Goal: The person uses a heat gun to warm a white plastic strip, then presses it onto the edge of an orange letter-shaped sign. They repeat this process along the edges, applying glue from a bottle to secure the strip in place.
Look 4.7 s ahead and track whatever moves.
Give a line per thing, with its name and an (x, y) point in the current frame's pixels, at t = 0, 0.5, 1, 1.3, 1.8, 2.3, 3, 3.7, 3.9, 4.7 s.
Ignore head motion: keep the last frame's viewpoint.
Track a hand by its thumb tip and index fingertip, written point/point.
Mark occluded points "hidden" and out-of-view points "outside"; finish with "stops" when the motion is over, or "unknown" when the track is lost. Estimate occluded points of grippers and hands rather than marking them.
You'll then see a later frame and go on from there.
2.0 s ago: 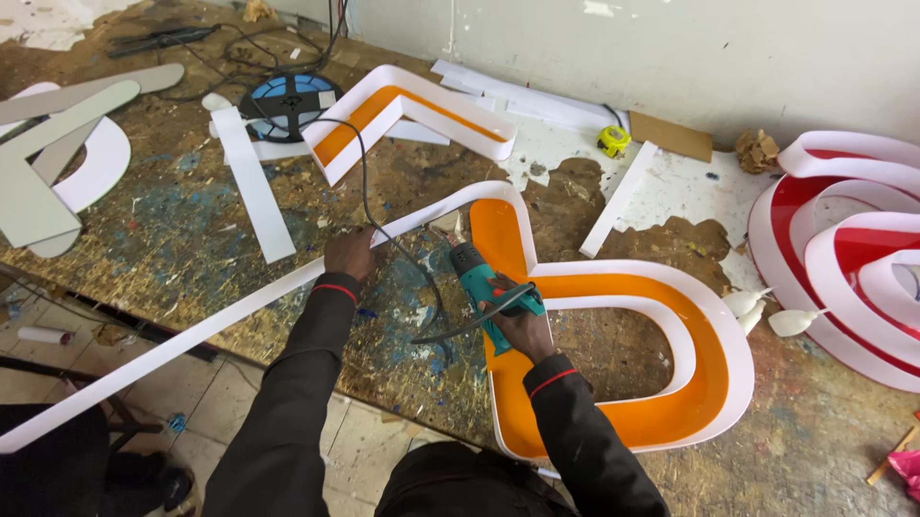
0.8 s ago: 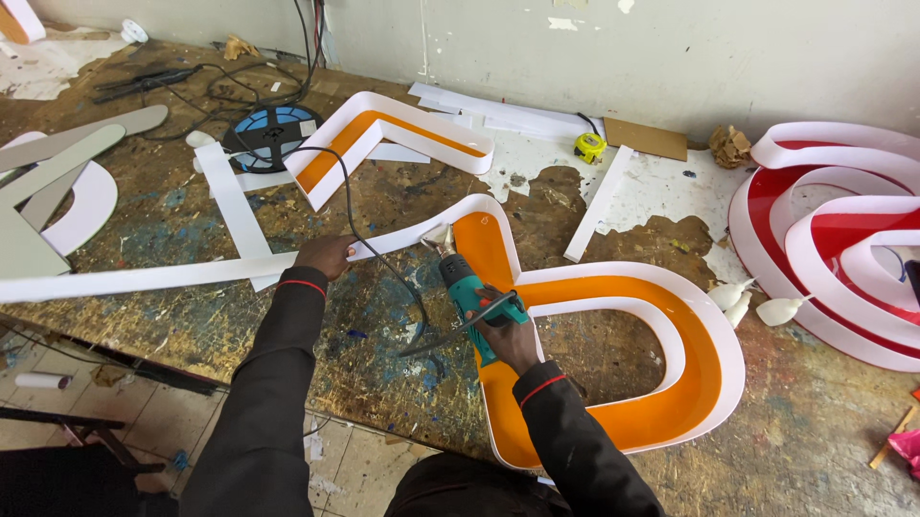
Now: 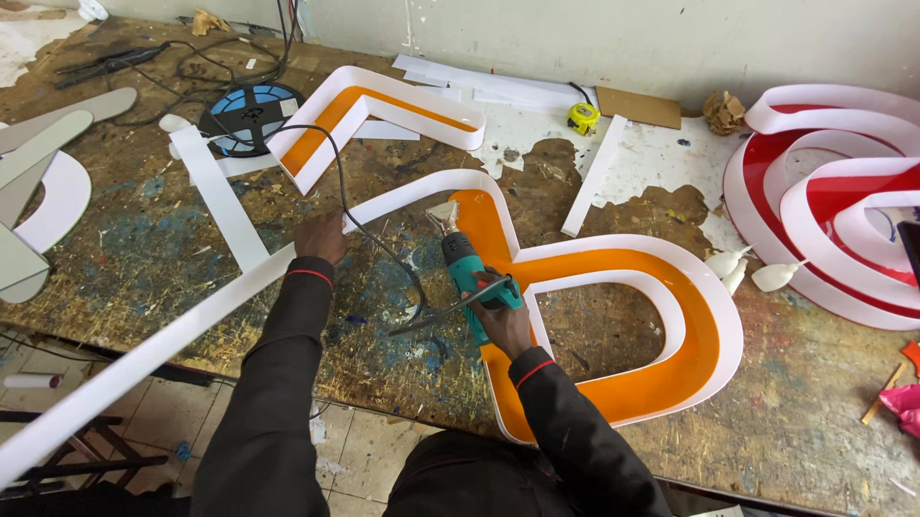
teal heat gun: (469, 276) (468, 275) (469, 276) (472, 273) (459, 278) (454, 271) (447, 284) (499, 285) (500, 291) (418, 220)
long white plastic strip: (259, 277) (262, 281) (250, 292) (247, 313) (272, 307) (268, 314) (272, 342) (283, 375) (282, 365) (271, 369)
left hand: (345, 224)/(340, 221) (351, 225)/(348, 206) (347, 241)/(351, 226) (352, 246)/(356, 231) (355, 234)/(354, 217) (354, 256)/(354, 245) (357, 263)/(360, 249) (366, 269)/(366, 257) stops
right hand: (460, 289)/(476, 272) (458, 287)/(476, 275) (463, 291)/(477, 278) (463, 287)/(479, 274) (455, 295)/(467, 281) (452, 289)/(469, 276) (445, 301)/(461, 284) (495, 301)/(509, 294) (504, 303)/(516, 299) (418, 225)/(435, 204)

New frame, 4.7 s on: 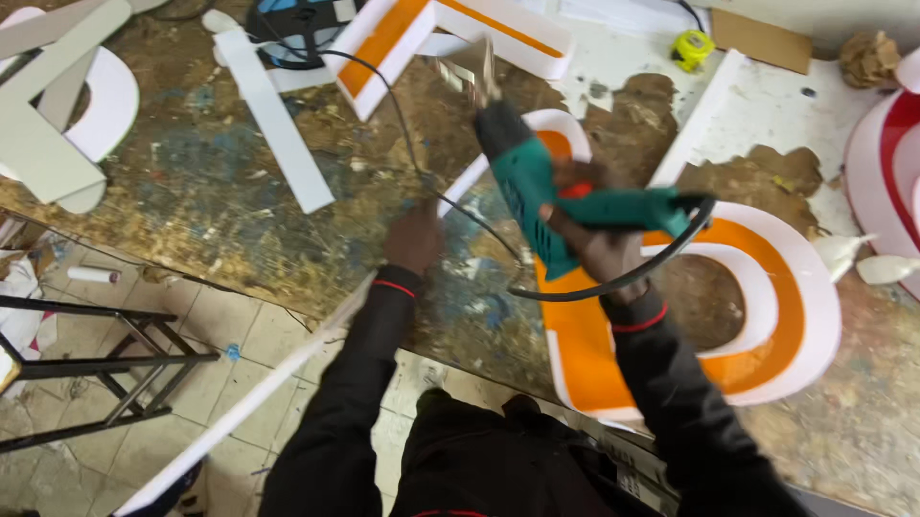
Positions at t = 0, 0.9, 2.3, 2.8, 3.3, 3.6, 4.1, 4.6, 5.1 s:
teal heat gun: (535, 194) (350, 155) (333, 163) stops
orange letter P sign: (661, 287) (661, 287) (628, 222) (627, 217) (611, 222) (626, 218) (628, 229) (636, 219) (642, 208)
long white plastic strip: (338, 319) (486, 203) (393, 307) (399, 312) (574, 339) (582, 336) (602, 325) (672, 313) (654, 304)
left hand: (433, 230)/(432, 214) (452, 239)/(444, 229) (429, 248)/(415, 219) (431, 251)/(422, 225) (483, 300)/(479, 254) (519, 281)/(527, 235) (512, 247)/(552, 213) (516, 264)/(528, 247) (531, 268)/(539, 251)
right hand: (533, 198)/(552, 174) (356, 204)/(328, 165) (598, 328)/(637, 314) (371, 394)/(395, 335) (596, 381)/(581, 334) (602, 376)/(600, 335) (655, 383)/(639, 358) (742, 348)/(727, 320) (575, 274)/(576, 270)

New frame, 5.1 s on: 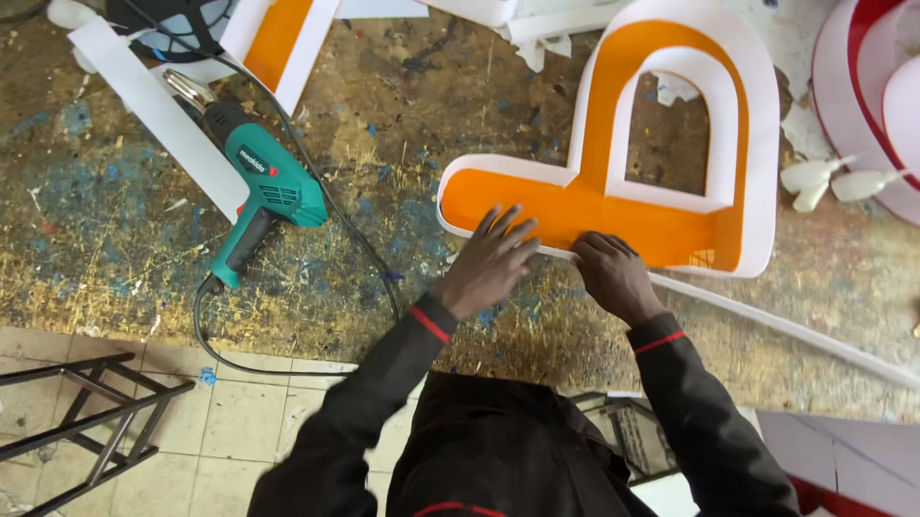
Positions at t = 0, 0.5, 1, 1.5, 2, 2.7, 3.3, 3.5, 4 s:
orange letter P sign: (632, 169) (629, 175) (600, 161) (580, 145) (573, 146) (585, 153) (586, 156) (585, 156) (592, 159)
long white plastic strip: (664, 281) (673, 280) (655, 278) (662, 282) (652, 283) (650, 283) (644, 273) stops
left hand: (526, 261)/(532, 240) (424, 227)/(411, 192) (425, 211)/(432, 194) (424, 213)/(434, 198) (426, 212)/(434, 199) (435, 216)/(424, 164) (439, 217)/(422, 176) stops
right hand: (572, 257)/(572, 252) (570, 266)/(565, 242) (461, 203)/(449, 199) (468, 207)/(448, 204) (466, 208)/(449, 203) (518, 240)/(523, 234) (518, 232)/(523, 235) stops

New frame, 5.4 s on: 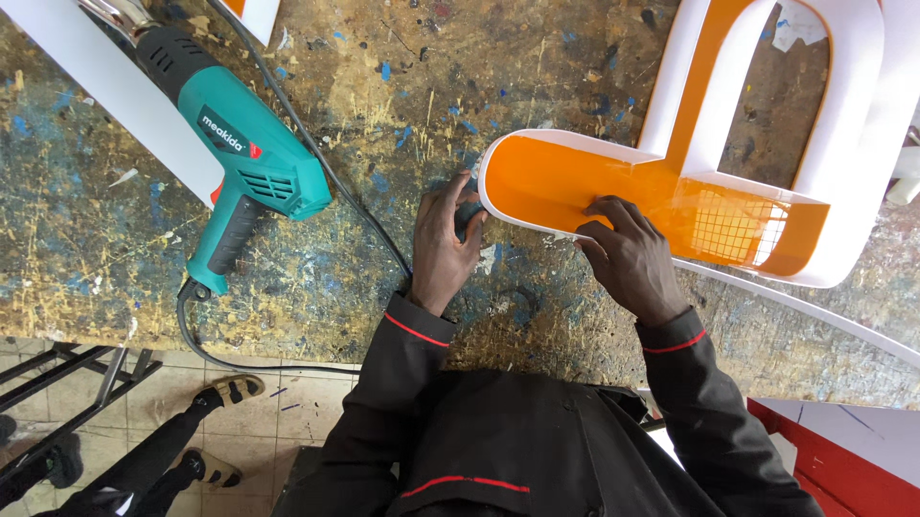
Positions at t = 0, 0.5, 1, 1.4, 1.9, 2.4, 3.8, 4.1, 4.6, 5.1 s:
orange letter P sign: (690, 165) (696, 162) (719, 161) (728, 161) (716, 153) (716, 153) (691, 165) (691, 162) (689, 155) (688, 155)
long white plastic strip: (687, 266) (692, 268) (705, 262) (701, 266) (697, 260) (697, 260) (671, 274) (672, 270) (673, 258) (674, 250)
small white glue bottle: hidden hidden outside outside (910, 139) outside (562, 175) (563, 173) (563, 160) (561, 168)
left hand: (480, 215)/(465, 171) (473, 214)/(467, 176) (460, 213)/(468, 187) (733, 245)/(768, 238) (794, 286)/(792, 260) (468, 202)/(460, 185) (490, 180)/(465, 162) (490, 182)/(466, 161) (483, 186)/(466, 164) (480, 203)/(477, 180)
right hand: (577, 236)/(582, 240) (574, 250)/(578, 223) (625, 257)/(636, 231) (839, 300)/(859, 279) (884, 140)/outside outside (551, 191)/(555, 168) (551, 188)/(556, 166) (546, 177)/(560, 157) (548, 185)/(557, 164)

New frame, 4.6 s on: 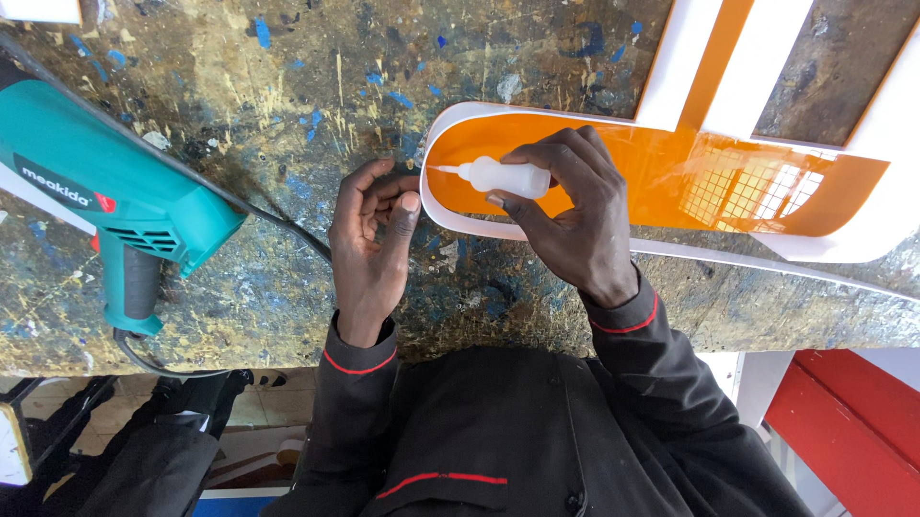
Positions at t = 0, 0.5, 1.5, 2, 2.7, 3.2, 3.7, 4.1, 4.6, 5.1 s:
orange letter P sign: (690, 144) (689, 145) (614, 158) (592, 170) (667, 136) (667, 138) (666, 137) (664, 136) (671, 144) (703, 163)
long white plastic strip: (664, 248) (664, 248) (568, 264) (572, 283) (698, 283) (694, 278) (694, 273) (694, 272) (700, 274) (705, 277)
small white glue bottle: (503, 177) (502, 188) (485, 31) (433, 12) stops
left hand: (410, 197)/(390, 159) (416, 207)/(409, 175) (398, 220)/(377, 174) (365, 216)/(383, 191) (408, 185)/(419, 138) (410, 188)/(418, 145) (411, 187)/(418, 147) (408, 190)/(418, 144) (414, 191)/(414, 140) (408, 206)/(411, 151)
right hand: (488, 188)/(506, 157) (491, 196)/(502, 167) (463, 65)/(469, 10) (550, 193)/(558, 163) (566, 236)/(573, 233) (573, 230)/(573, 233) stops

